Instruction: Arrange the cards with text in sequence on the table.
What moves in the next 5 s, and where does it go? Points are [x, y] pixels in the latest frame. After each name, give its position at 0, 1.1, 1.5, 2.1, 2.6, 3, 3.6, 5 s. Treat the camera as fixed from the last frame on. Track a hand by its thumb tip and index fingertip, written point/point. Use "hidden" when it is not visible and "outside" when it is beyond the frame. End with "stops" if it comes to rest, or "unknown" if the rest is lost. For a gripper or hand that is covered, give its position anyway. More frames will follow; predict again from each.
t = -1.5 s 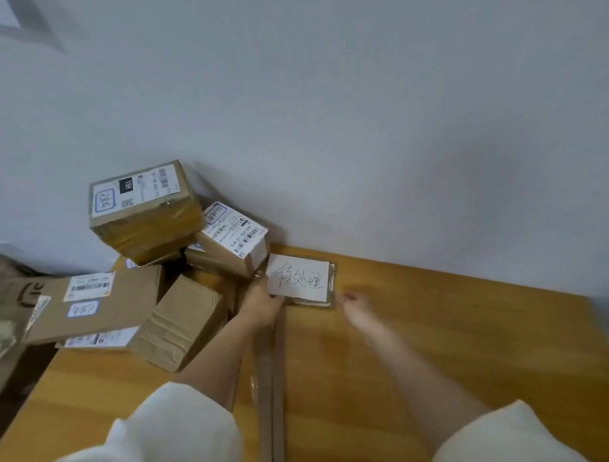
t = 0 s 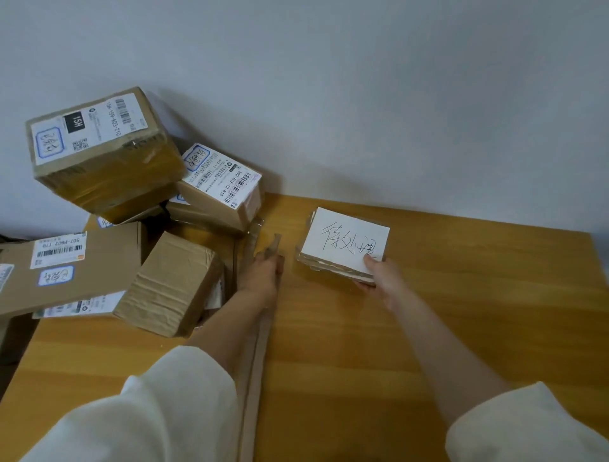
white card reading 待处理: [345, 242] [351, 238] [326, 224] [319, 217] stops
white card reading 处理中: hidden [311, 269] [313, 288] [313, 286] [322, 278] [362, 266] [398, 272] [415, 232]
left hand: [275, 279]/[282, 263] [289, 260]/[286, 263] [291, 276]/[290, 281] [289, 272]/[289, 280] [298, 267]/[298, 275] [332, 263]/[336, 267] [360, 269]/[363, 269] [342, 256]/[342, 258]
right hand: [362, 257]/[361, 257] [376, 250]/[381, 249] [352, 236]/[354, 234] [328, 237]/[326, 235] [362, 241]/[366, 241] [387, 280]/[399, 278] [430, 285]/[432, 288] [419, 245]/[412, 243]

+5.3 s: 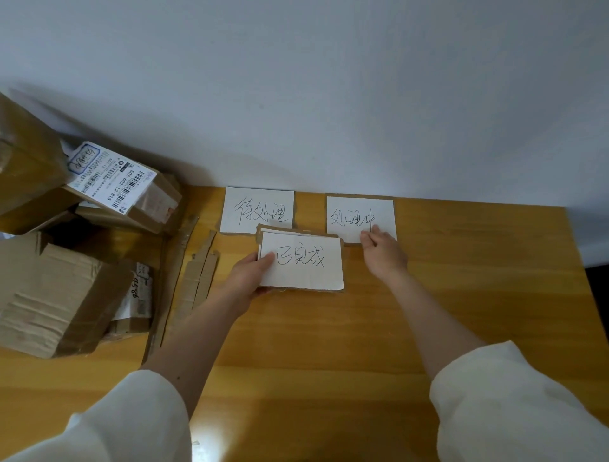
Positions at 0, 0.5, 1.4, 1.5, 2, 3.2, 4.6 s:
white card reading 已完成: [301, 260] [317, 258] [420, 269] [446, 263] [473, 241] [464, 219] [478, 222]
white card reading 异常件: hidden hidden [344, 255] [355, 251] [372, 235] [392, 232] [544, 237]
left hand: [273, 254]/[276, 253] [285, 253]/[289, 254] [334, 261]/[327, 252] [337, 256]/[325, 247] [354, 239]/[346, 235] [378, 233]/[368, 229] [464, 245]/[461, 222]
right hand: [365, 233]/[364, 230] [343, 271]/[352, 265] [443, 292]/[449, 289] [469, 284]/[472, 282] [495, 255]/[501, 255] [450, 235]/[456, 224] [572, 252]/[585, 261]

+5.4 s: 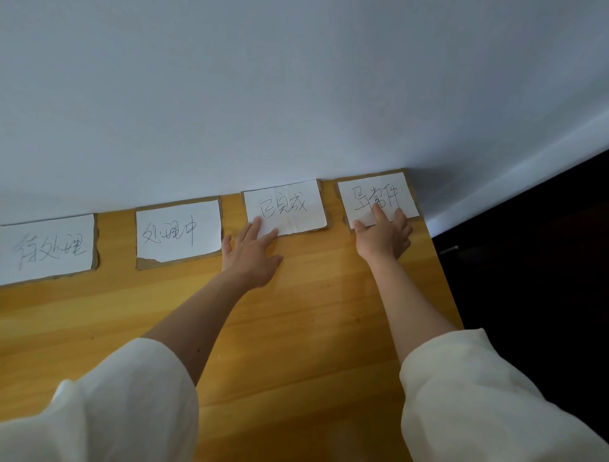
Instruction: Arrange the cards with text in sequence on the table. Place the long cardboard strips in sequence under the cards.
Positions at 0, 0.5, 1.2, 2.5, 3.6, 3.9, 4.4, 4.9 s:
straight long cardboard strip: hidden hidden hidden outside [100, 419] [106, 412] stops
left hand: [281, 252]/[276, 225] [258, 242]/[254, 215] outside outside outside outside outside outside
right hand: [359, 220]/[378, 203] [352, 219]/[369, 204] [34, 385]/[42, 381] outside [93, 417]/[110, 396] [94, 425]/[110, 391] outside outside

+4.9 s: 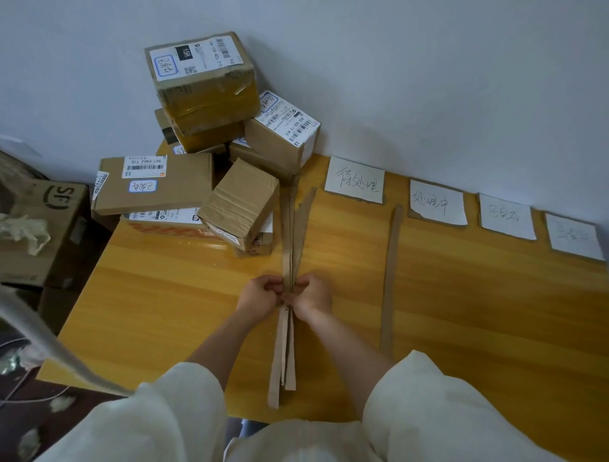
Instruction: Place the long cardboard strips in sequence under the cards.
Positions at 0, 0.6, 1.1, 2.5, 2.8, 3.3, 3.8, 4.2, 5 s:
narrow long cardboard strip: [293, 295] [301, 298] [351, 284] [474, 318] [479, 313] stops
long cardboard strip with taped tip: [286, 288] [294, 286] [293, 282] [294, 280] [294, 280] [294, 280] [290, 288] [292, 287] [448, 289]
left hand: [270, 295]/[280, 282] [280, 300]/[286, 285] [293, 279]/[296, 272] [390, 278]/[384, 264] [367, 273]/[361, 259] [288, 275]/[286, 263] [290, 284]/[289, 284] [281, 291]/[285, 283] [349, 275]/[347, 271]
right hand: [284, 293]/[297, 283] [293, 294]/[298, 289] [356, 286]/[350, 281] [483, 323]/[476, 319] [475, 304]/[476, 304] [315, 294]/[316, 295] [288, 301]/[291, 294] [297, 298]/[292, 294] [454, 302]/[448, 293]

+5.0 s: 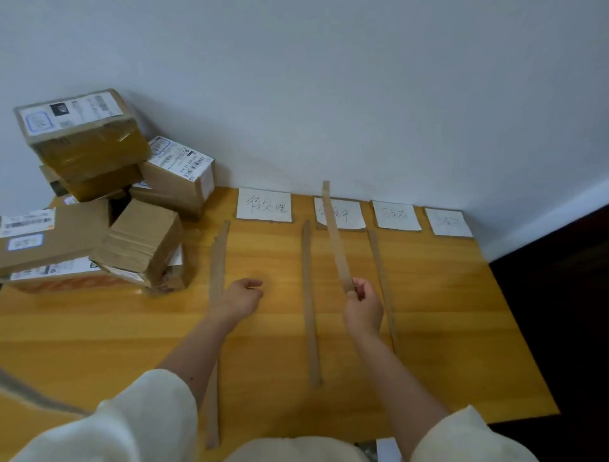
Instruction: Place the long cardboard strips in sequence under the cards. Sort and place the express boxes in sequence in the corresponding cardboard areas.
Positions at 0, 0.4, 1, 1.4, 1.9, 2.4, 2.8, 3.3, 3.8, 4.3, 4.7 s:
long cardboard strip with taped tip: [346, 281] [438, 301] [446, 320] [448, 318] [452, 314] [447, 306] stops
small brown express box with labels: [138, 241] [138, 241] [138, 241] [138, 241] [138, 241] [138, 241] [138, 241] [138, 241] [150, 243] [177, 230] [234, 238]
left hand: [261, 289]/[262, 286] [317, 287]/[316, 283] [356, 301]/[350, 293] [362, 304]/[354, 295] [358, 303]/[351, 295] [323, 309]/[321, 298] [292, 290]/[293, 280] [171, 228]/[173, 213] [81, 242]/[100, 246] [82, 222]/[110, 226] [162, 244]/[184, 246]
right hand: [353, 291]/[347, 284] [443, 310]/[439, 302] [454, 329]/[457, 316] [453, 339]/[445, 319] [453, 324]/[447, 311] [390, 327]/[392, 308] [353, 294]/[356, 286] [226, 253]/[231, 252] [142, 249]/[167, 248] [187, 225]/[180, 244] [261, 243]/[227, 257]

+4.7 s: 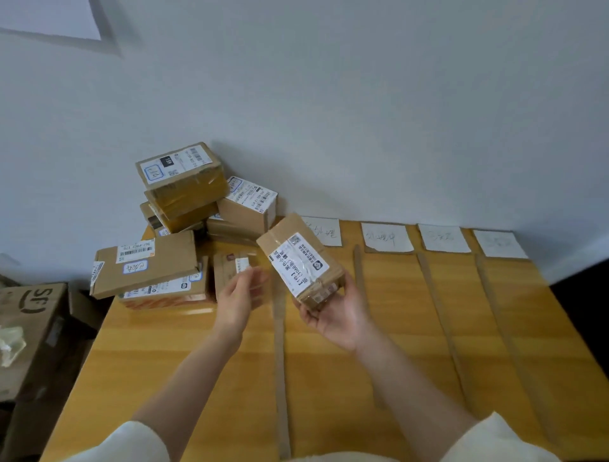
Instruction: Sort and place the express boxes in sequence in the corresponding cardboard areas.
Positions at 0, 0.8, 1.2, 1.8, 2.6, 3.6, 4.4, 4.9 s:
small brown express box with labels: [300, 262] [338, 270] [344, 282] [368, 298] [511, 278] [517, 272] hidden hidden
left hand: [250, 268]/[266, 270] [354, 298]/[341, 256] [358, 307]/[335, 249] [335, 322]/[325, 301] [402, 281]/[398, 272] [385, 275]/[379, 267] [245, 240]/[238, 224] [162, 211]/[127, 193]
right hand: [331, 267]/[300, 279] [407, 265]/[380, 269] [391, 285]/[378, 285] [409, 298]/[401, 299] [555, 261]/[546, 272] [513, 246]/[543, 246] [291, 233]/[304, 222] [226, 172]/[244, 170]

